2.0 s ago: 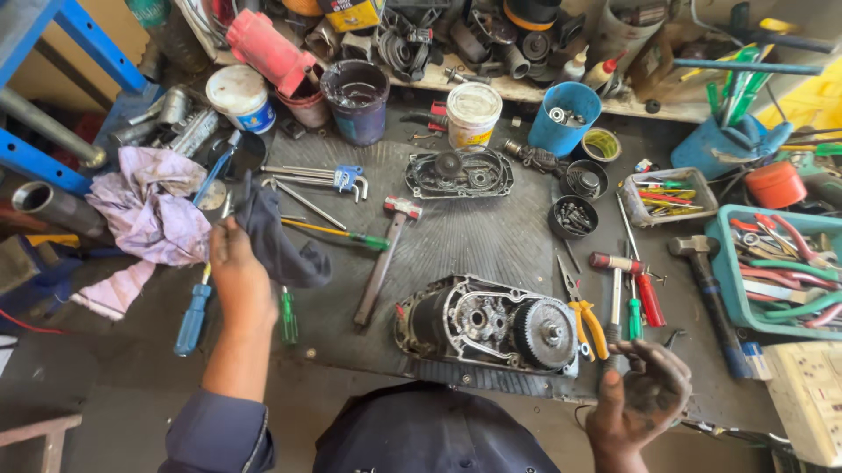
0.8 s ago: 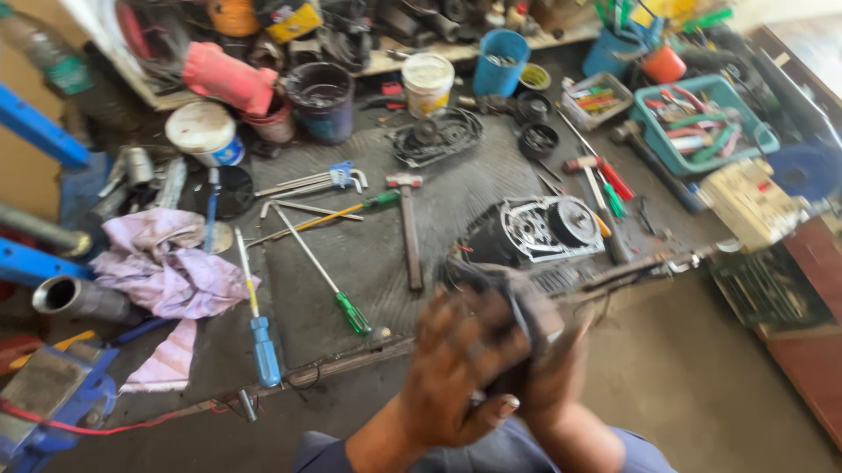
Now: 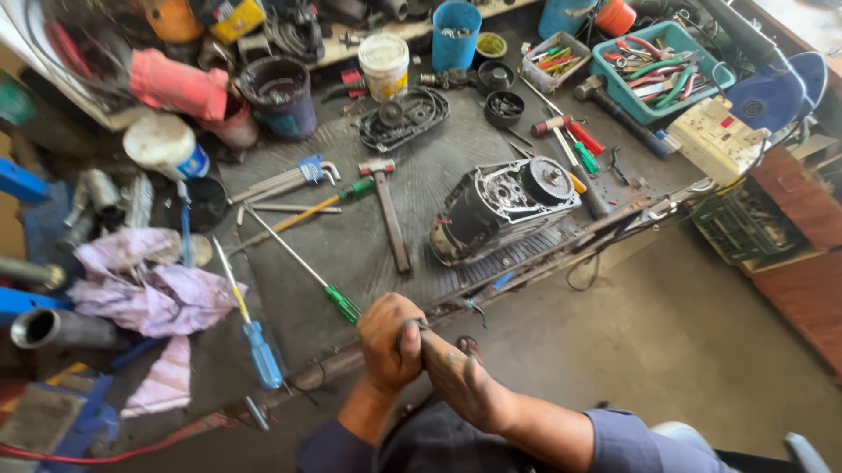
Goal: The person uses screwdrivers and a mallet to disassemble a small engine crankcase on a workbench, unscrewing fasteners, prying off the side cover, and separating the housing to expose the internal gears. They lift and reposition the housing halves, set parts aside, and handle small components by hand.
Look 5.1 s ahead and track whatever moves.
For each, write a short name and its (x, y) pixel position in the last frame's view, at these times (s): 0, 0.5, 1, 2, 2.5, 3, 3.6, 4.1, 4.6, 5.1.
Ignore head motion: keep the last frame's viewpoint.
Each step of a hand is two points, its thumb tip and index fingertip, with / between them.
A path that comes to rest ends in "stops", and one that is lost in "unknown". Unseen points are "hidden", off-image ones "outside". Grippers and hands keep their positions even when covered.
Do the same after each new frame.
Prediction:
dark cloth rag: (418, 335) (470, 329) (469, 409) (340, 266) (330, 251) stops
left hand: (422, 322)/(422, 319) (423, 351)/(461, 320) (459, 392)/(478, 387) (361, 255)/(351, 249) (381, 284)/(361, 272) (387, 305)/(364, 288) stops
right hand: (480, 312)/(397, 346) (482, 386)/(505, 265) (502, 351)/(552, 304) (603, 197)/(616, 179) (556, 188)/(553, 173) (553, 199)/(546, 180) (553, 200)/(546, 182) (561, 189)/(550, 152) (580, 209)/(547, 181) (580, 234)/(556, 194)

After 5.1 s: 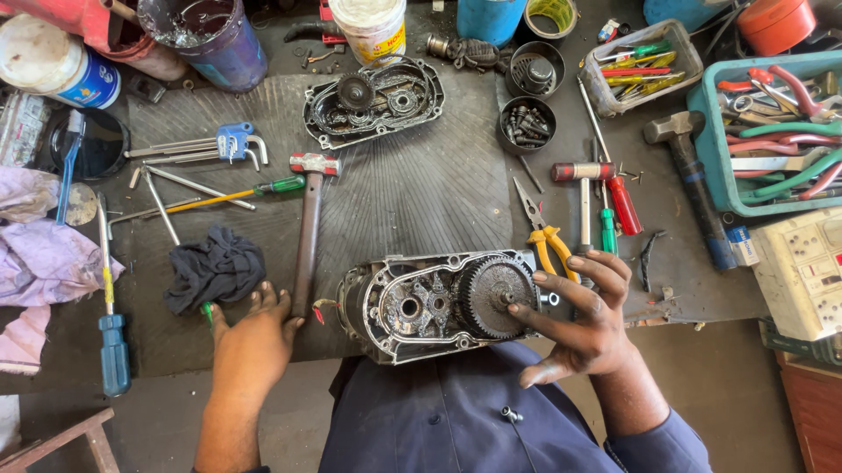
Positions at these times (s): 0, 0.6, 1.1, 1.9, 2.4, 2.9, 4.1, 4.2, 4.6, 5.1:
dark cloth rag: (216, 268) (216, 268) (216, 268) (216, 268) (216, 268) (266, 379) (272, 418) (266, 395) (183, 273) (168, 258)
left hand: (297, 321)/(284, 293) (298, 322)/(284, 294) (296, 320)/(282, 294) (298, 311)/(287, 278) (225, 284)/(214, 270) (225, 391)/(225, 383) (244, 453)/(252, 395) (249, 413)/(250, 367) (220, 288)/(185, 255) (382, 382)/(354, 253)
right hand: (514, 390)/(515, 312) (487, 374)/(495, 291) (517, 287)/(532, 250) (406, 438)/(307, 410) outside/(279, 412) (272, 427)/(241, 410) (321, 351)/(251, 411) (316, 378)/(254, 462) outside/(357, 420) (502, 354)/(533, 317)

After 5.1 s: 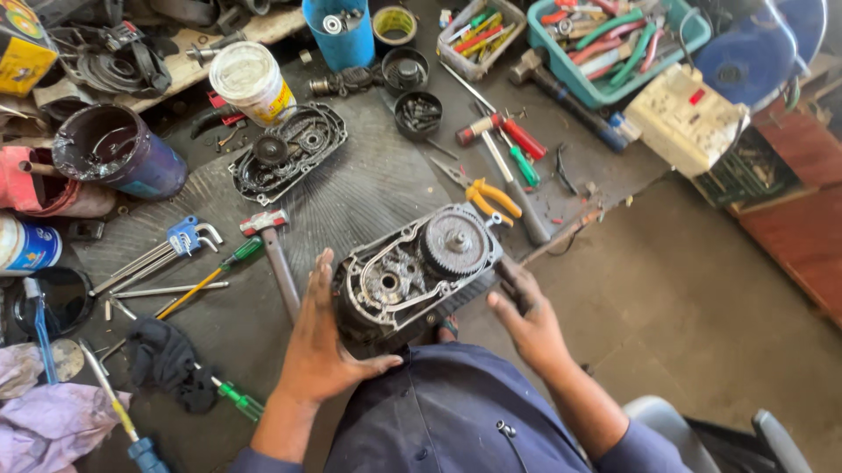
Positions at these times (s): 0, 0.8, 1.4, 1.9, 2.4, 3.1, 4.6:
engine crankcase housing with large gear: (416, 280) (407, 263) (429, 280) (411, 279) (401, 273) (373, 237) (380, 291)
left hand: (397, 365)/(321, 266) (418, 328)/(337, 275) (435, 368)/(354, 293) (367, 308)/(357, 284) (319, 304)/(359, 299) (375, 298)/(293, 229) (387, 357)/(299, 294)
right hand: (486, 299)/(496, 259) (488, 292)/(481, 240) (493, 254)/(490, 249) (483, 235)/(487, 235) (451, 305)/(419, 232) (437, 252)/(393, 166) (461, 298)/(419, 218)

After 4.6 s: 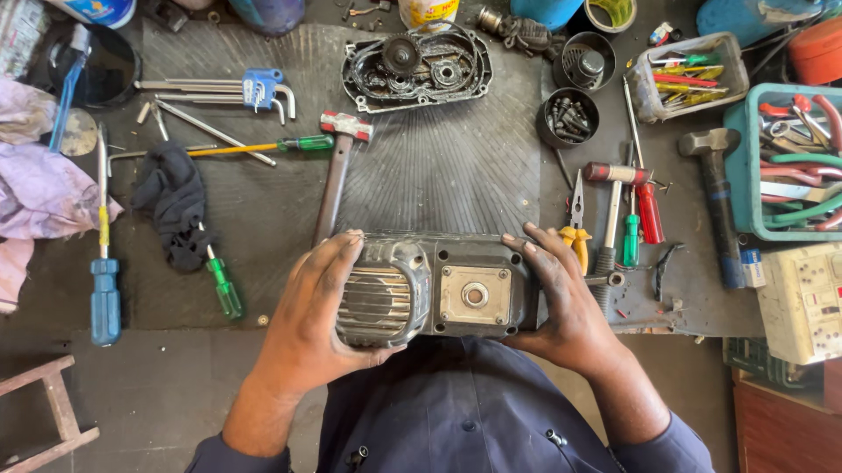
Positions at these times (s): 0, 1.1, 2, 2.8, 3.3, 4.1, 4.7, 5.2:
long silver hex key: (151, 152) (151, 152) (151, 152) (151, 152) (151, 152) (151, 152) (151, 152) (178, 139)
left hand: (393, 348)/(355, 239) (385, 366)/(356, 268) (264, 294)/(265, 273) (275, 279)/(265, 236) (230, 270)/(237, 231) (228, 248)/(242, 227) (141, 174)/(130, 171) (120, 128)/(122, 125)
right hand: (495, 335)/(523, 243) (480, 342)/(582, 267) (474, 335)/(542, 240) (472, 332)/(500, 304) (451, 349)/(476, 326) (459, 362)/(477, 348) (470, 356)/(488, 343) (493, 370)/(515, 357)

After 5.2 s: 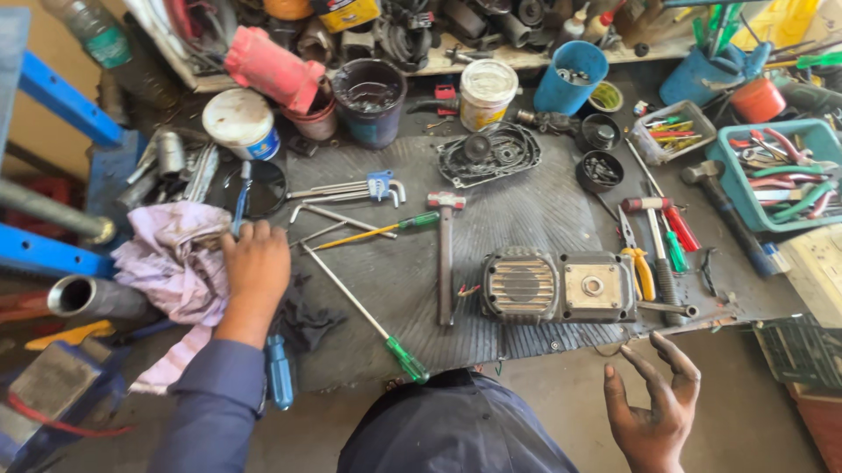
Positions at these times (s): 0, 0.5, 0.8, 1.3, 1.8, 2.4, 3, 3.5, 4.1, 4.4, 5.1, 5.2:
long silver hex key: (316, 234) (339, 166) (484, 236) (682, 282) (647, 261) (635, 261) (632, 259) (630, 263) (618, 264) (619, 263) (610, 231) (609, 246)
left hand: (283, 230)/(280, 229) (309, 191)/(306, 182) (460, 223)/(457, 203) (656, 291)/(684, 286) (600, 270)/(620, 244) (589, 280)/(611, 257) (595, 283)/(611, 253) (595, 288)/(615, 258) (566, 291)/(535, 237) (549, 295)/(543, 251) (551, 289)/(551, 244) (547, 286)/(539, 244)
right hand: (609, 370)/(627, 350) (620, 361)/(635, 341) (621, 336)/(639, 316) (649, 296)/(648, 269) (647, 282)/(633, 265) (644, 287)/(634, 270) (654, 287)/(627, 262) (652, 289)/(626, 264) (643, 286)/(636, 264) (629, 277)/(639, 265) (553, 191)/(574, 137) (537, 221)/(534, 168)

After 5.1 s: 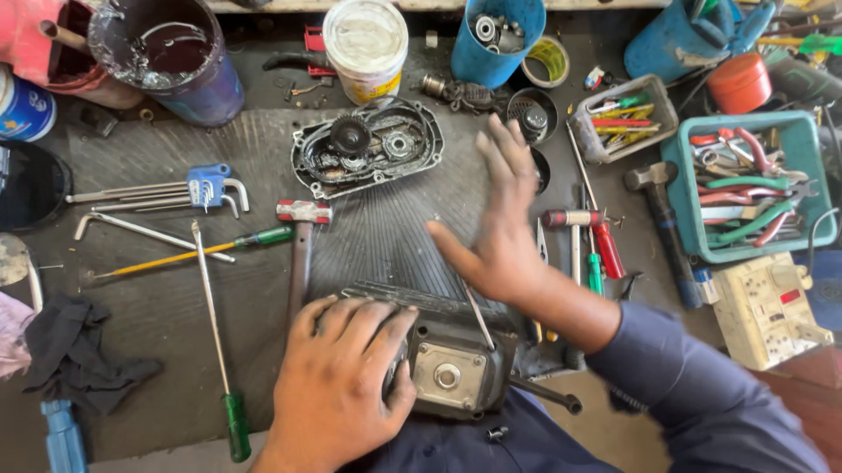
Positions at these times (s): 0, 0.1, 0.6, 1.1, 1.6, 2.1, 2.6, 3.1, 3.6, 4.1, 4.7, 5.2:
engine crankcase housing with large gear: (414, 355) (414, 356) (411, 358) (398, 353) (401, 345) stops
long silver hex key: (479, 317) (481, 327) (464, 335) (496, 317) (475, 350) (494, 346) (468, 363) (482, 346) (458, 351) (523, 316) (521, 327) (497, 304)
left hand: (404, 370)/(410, 311) (402, 362)/(394, 309) (428, 357)/(442, 313) (469, 336)/(483, 315) (470, 346)/(473, 338) (453, 344)/(493, 324) (466, 340)/(482, 318) (459, 337)/(462, 331) (470, 339)/(479, 315) (488, 332)/(507, 313) (491, 325)/(506, 293) (475, 321)/(492, 305)
right hand: (424, 230)/(459, 152) (402, 269)/(409, 185) (502, 373)/(503, 288) (477, 402)/(493, 306) (488, 382)/(489, 284) (533, 300)/(536, 279) (463, 417)/(492, 370) (480, 333)/(478, 360) (502, 390)/(476, 371) (508, 302)/(510, 275) (494, 322)/(502, 311) (487, 325)/(511, 308)

